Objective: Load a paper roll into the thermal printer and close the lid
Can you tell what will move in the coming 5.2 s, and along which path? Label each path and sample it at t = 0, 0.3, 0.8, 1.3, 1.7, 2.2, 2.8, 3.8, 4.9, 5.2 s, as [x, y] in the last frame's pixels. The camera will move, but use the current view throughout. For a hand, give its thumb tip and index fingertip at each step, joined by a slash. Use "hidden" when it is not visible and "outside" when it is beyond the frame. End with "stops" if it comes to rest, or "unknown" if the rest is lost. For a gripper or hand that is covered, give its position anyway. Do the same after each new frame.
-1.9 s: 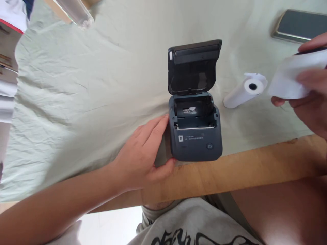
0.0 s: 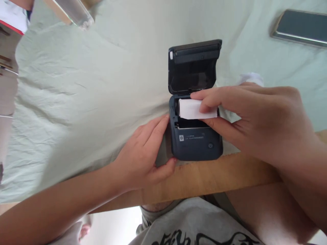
dark thermal printer with hinged lid: [195, 116] [195, 116] [195, 116] [195, 116] [194, 115] [194, 123] [195, 122] [195, 124] [195, 123] [196, 120]
white paper roll with wide black core: [197, 109] [192, 112] [192, 123] [195, 127] [195, 129] [195, 141] stops
left hand: [169, 153]/[175, 116] [168, 155]/[177, 117] [169, 153]/[183, 127] [171, 154]/[192, 144] [169, 156]/[191, 149] [170, 157]/[192, 151] [165, 152]/[180, 124] [166, 151]/[173, 112] [162, 141]/[174, 111] [164, 143]/[175, 116]
right hand: [209, 105]/[202, 116] [207, 110]/[205, 121] [201, 138]/[206, 146] [208, 131]/[208, 137] [211, 108]/[193, 72] [228, 107]/[255, 136] [194, 110]/[232, 133] [201, 118]/[235, 133] [198, 127]/[238, 135] [215, 104]/[240, 120]

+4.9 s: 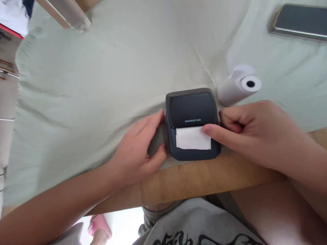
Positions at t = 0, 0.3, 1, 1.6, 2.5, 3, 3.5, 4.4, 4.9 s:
dark thermal printer with hinged lid: [193, 123] [194, 120] [193, 123] [193, 115] stops
white paper roll with wide black core: [193, 138] [193, 138] [193, 138] [193, 123] hidden hidden hidden [321, 66] [321, 66]
white paper roll with narrow core: [239, 87] [239, 87] [239, 87] [239, 87] [239, 87] [239, 87] [239, 87] [238, 97] [238, 98]
left hand: [161, 141]/[172, 112] [163, 144]/[173, 116] [163, 145]/[173, 115] stops
right hand: [196, 128]/[237, 135] [211, 104]/[237, 120] [208, 111]/[213, 117] [196, 113]/[199, 110] unknown

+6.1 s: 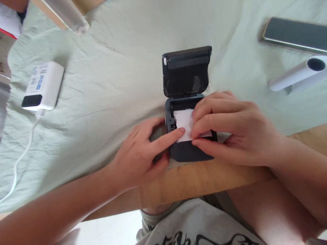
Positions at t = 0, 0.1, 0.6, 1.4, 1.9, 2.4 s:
dark thermal printer with hinged lid: [190, 116] [190, 116] [191, 118] [191, 127] stops
white paper roll with narrow core: [187, 125] [189, 125] [193, 131] [193, 140] stops
left hand: [159, 148]/[183, 125] [160, 149]/[185, 133] [162, 150]/[184, 144] [160, 148]/[178, 124] [161, 150]/[171, 115] [164, 149]/[175, 115]
right hand: [194, 134]/[197, 140] [197, 129]/[198, 133] [212, 99]/[218, 83] [189, 119]/[180, 103] [199, 105]/[194, 97] [189, 129]/[188, 94]

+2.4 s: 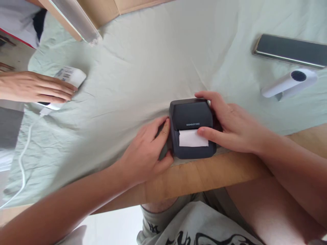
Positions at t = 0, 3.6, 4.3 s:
dark thermal printer with hinged lid: [193, 127] [191, 118] [193, 119]
white paper roll with wide black core: [287, 83] [205, 127] [185, 113]
right hand: [191, 129]/[189, 98] [210, 121]/[203, 110] [193, 110]/[191, 120]

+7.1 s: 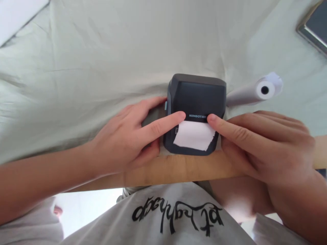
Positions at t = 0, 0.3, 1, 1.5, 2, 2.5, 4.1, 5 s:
dark thermal printer with hinged lid: [195, 114] [194, 115] [195, 115] [197, 113] [195, 113] [198, 102] [198, 100] [195, 101]
left hand: [152, 133]/[182, 116] [152, 131]/[178, 110] [153, 146]/[179, 102] [155, 153]/[177, 97] [155, 142]/[172, 106] [154, 142]/[171, 106] [156, 145]/[173, 107] [153, 144]/[171, 104]
right hand: [221, 131]/[203, 122] [222, 125]/[202, 125] [218, 133]/[224, 79] [216, 132]/[205, 85] [222, 126]/[218, 124] [223, 123]/[243, 45] unknown

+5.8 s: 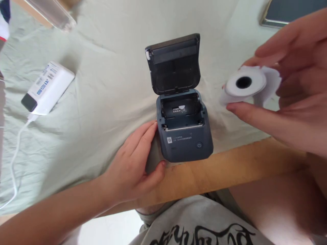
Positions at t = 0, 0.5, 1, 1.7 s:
white paper roll with narrow core: [220, 94] [185, 100] [177, 127] [186, 131]
left hand: [157, 158]/[162, 121] [157, 159]/[162, 121] [158, 158]/[163, 122] [155, 157]/[172, 142]

